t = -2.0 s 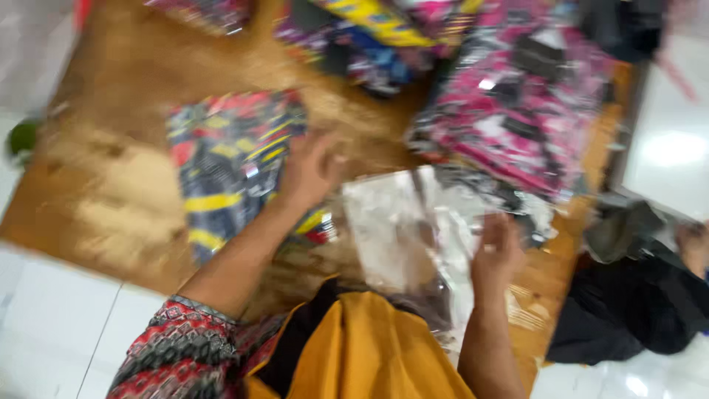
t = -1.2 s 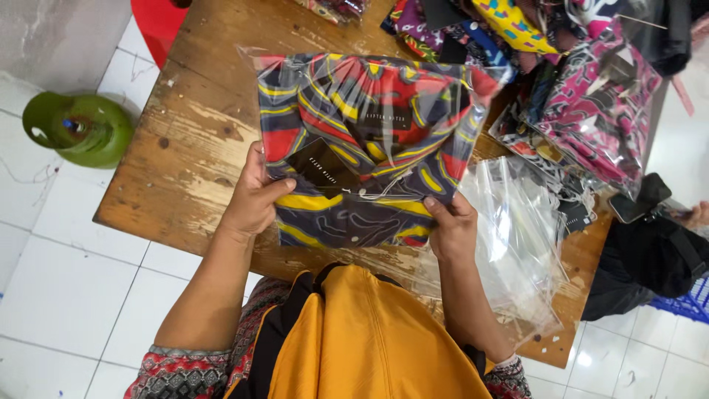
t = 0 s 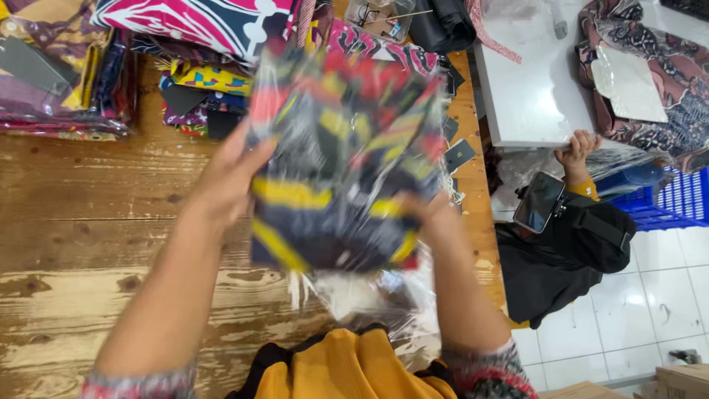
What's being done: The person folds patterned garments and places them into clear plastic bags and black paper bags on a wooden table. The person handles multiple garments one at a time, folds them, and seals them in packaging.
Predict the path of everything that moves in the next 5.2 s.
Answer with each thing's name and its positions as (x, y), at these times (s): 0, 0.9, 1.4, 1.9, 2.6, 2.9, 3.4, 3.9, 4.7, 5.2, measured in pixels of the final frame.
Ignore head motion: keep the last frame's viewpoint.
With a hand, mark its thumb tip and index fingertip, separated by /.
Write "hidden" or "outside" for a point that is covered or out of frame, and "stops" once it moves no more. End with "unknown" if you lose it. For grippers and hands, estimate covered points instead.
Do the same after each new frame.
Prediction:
bagged grey, yellow and red shirt: (343, 164) (384, 95) stops
clear plastic bag: hidden hidden hidden hidden (269, 271) (133, 283) (36, 307) (35, 275) (62, 304) (9, 313)
left hand: (275, 148)/(268, 109) (308, 152)/(302, 137) (162, 267)/(165, 256) (102, 278)/(117, 272) (211, 288)/(214, 283) (51, 308)/(57, 288) outside outside outside (64, 336)/(64, 317)
right hand: (394, 202)/(397, 184) (499, 131)/(492, 131) (261, 228)/(265, 206) (287, 238)/(300, 228) (258, 311)/(265, 297) (302, 294)/(323, 285) (24, 326)/(60, 291) (125, 284)/(126, 280) (161, 270)/(158, 271) (110, 306)/(95, 304)

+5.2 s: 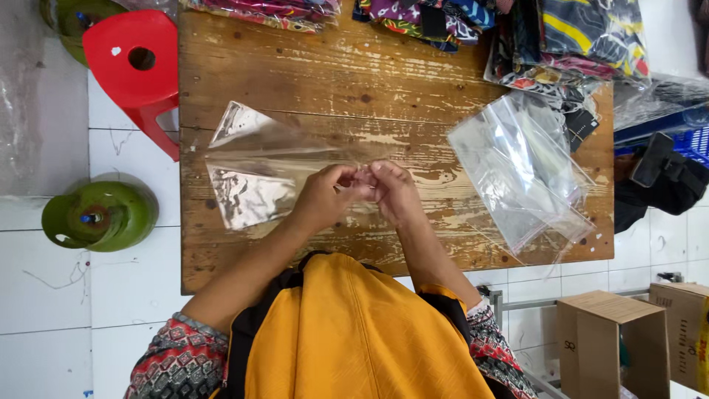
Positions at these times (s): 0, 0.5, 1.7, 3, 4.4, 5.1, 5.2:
pink, navy and white patterned shirt: outside outside outside outside (425, 163) (417, 167) (418, 168)
clear plastic bag: (286, 172) (291, 184) (316, 132) (352, 114) stops
left hand: (358, 187)/(353, 172) (340, 160)/(340, 153) (266, 143)/(255, 133) outside (404, 194)/(388, 199) (420, 148)/(414, 122) (418, 149)/(415, 122)
right hand: (377, 170)/(369, 167) (346, 163)/(346, 154) (354, 98)/(338, 78) outside (476, 167)/(482, 154) (462, 172)/(462, 160) (463, 172)/(462, 160)

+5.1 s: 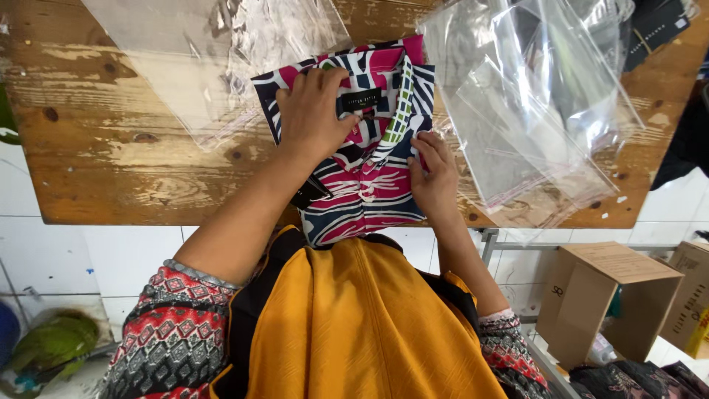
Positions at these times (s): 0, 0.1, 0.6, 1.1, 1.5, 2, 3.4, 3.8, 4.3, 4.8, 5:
pink, navy and white patterned shirt: (354, 142) (357, 142) (363, 137) (360, 138) (365, 125) (365, 127) (304, 191) (321, 198) (321, 207) (148, 313) (182, 275)
clear plastic bag: (216, 55) (216, 55) (216, 55) (216, 55) (216, 55) (216, 55) (97, 11) outside (5, 2) outside outside
left hand: (352, 121)/(341, 79) (351, 120)/(343, 78) (363, 110)/(359, 96) (330, 143)/(315, 126) (364, 119)/(363, 99) (343, 121)/(341, 101) (204, 158)/(202, 139) (159, 144)/(162, 126) (64, 146)/(69, 118) (114, 216)/(42, 146) (76, 212)/(13, 170)
right hand: (414, 160)/(416, 142) (414, 159)/(415, 142) (420, 157)/(418, 144) (427, 145)/(443, 125) (420, 138)/(438, 116) (419, 140)/(439, 120) (303, 208)/(321, 179) (318, 221)/(338, 190) (329, 227)/(346, 192) (244, 312)/(214, 286) (251, 276)/(230, 249)

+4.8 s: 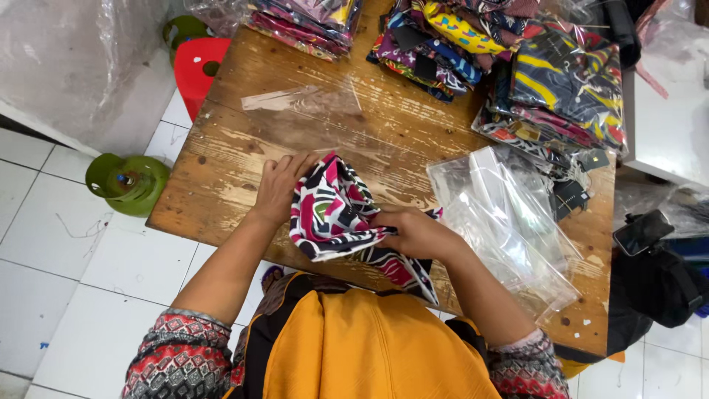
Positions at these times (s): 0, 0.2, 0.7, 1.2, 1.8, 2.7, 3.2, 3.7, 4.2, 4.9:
pink, navy and white patterned shirt: (349, 222) (352, 223) (353, 207) (336, 193) (353, 205) (364, 220) (366, 209) (369, 211) (371, 201) (367, 195)
clear plastic bag: (305, 120) (306, 125) (310, 129) (303, 125) (324, 137) (371, 164) (368, 163) (371, 177) stops
left hand: (306, 200)/(316, 154) (296, 190)/(311, 155) (294, 202)/(321, 186) (290, 183)/(268, 169) (317, 203)/(293, 173) (333, 225)/(324, 207) (312, 220)/(315, 207) (317, 263)/(316, 247) (359, 275)/(366, 263) (315, 241)/(316, 233)
right hand: (383, 245)/(373, 227) (378, 241)/(370, 225) (351, 214)/(355, 198) (333, 204)/(345, 191) (408, 169)/(404, 167) (411, 232)/(400, 220) (414, 231)/(403, 226) (421, 271)/(417, 262) (393, 243)/(389, 240) (411, 259)/(423, 230)

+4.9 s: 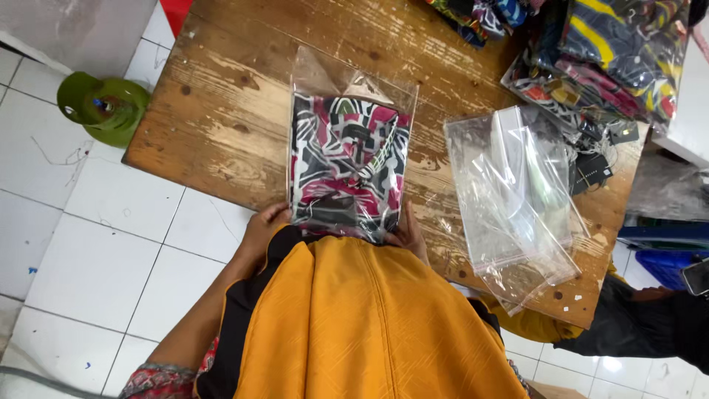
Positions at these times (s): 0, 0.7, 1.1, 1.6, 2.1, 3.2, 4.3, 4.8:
pink, navy and white patterned shirt: (348, 166) (347, 176) (302, 179) (312, 176) (295, 158) (297, 147) (273, 142) (283, 158)
clear plastic bag: (350, 144) (347, 166) (308, 177) (315, 178) (298, 160) (300, 149) (276, 145) (286, 162)
left hand: (289, 212)/(292, 204) (251, 104)/(256, 106) (355, 80)/(343, 65) (314, 214)/(313, 184) (288, 190)/(294, 163) (376, 184)/(372, 162) (346, 212)/(348, 183) (254, 227)/(252, 222)
right hand: (390, 236)/(404, 206) (470, 158)/(455, 164) (406, 233)/(394, 230) (391, 163)/(401, 143) (385, 162)/(388, 159) (379, 168)/(376, 158) (384, 159)/(389, 147) (367, 158)/(371, 159)

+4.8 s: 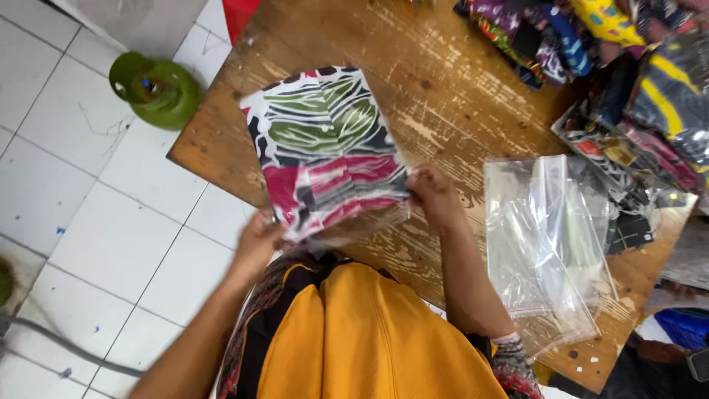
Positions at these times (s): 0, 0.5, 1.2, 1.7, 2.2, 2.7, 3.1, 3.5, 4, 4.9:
pink, navy and white patterned shirt: (327, 153) (369, 112) (368, 135) (358, 124) (353, 122) (352, 121) (348, 123) (346, 122) (339, 126) (341, 127)
clear plastic bag: (329, 157) (368, 123) (368, 143) (358, 131) (353, 129) (351, 129) (347, 130) (345, 130) stops
left hand: (285, 220)/(283, 213) (268, 130)/(270, 132) (308, 204)/(314, 200) (303, 202)/(306, 197) (298, 200)/(302, 195) (295, 198)/(298, 191) (280, 203)/(277, 192) (289, 215)/(299, 206) (284, 211)/(287, 207) (278, 185)/(259, 173)
right hand: (416, 169)/(419, 170) (482, 146)/(485, 143) (312, 211)/(310, 204) (306, 217)/(304, 209) (295, 211)/(294, 206) (328, 237)/(333, 234) (633, 312)/(641, 311) (455, 252)/(457, 246) (384, 226)/(385, 216) (384, 201)/(402, 196)

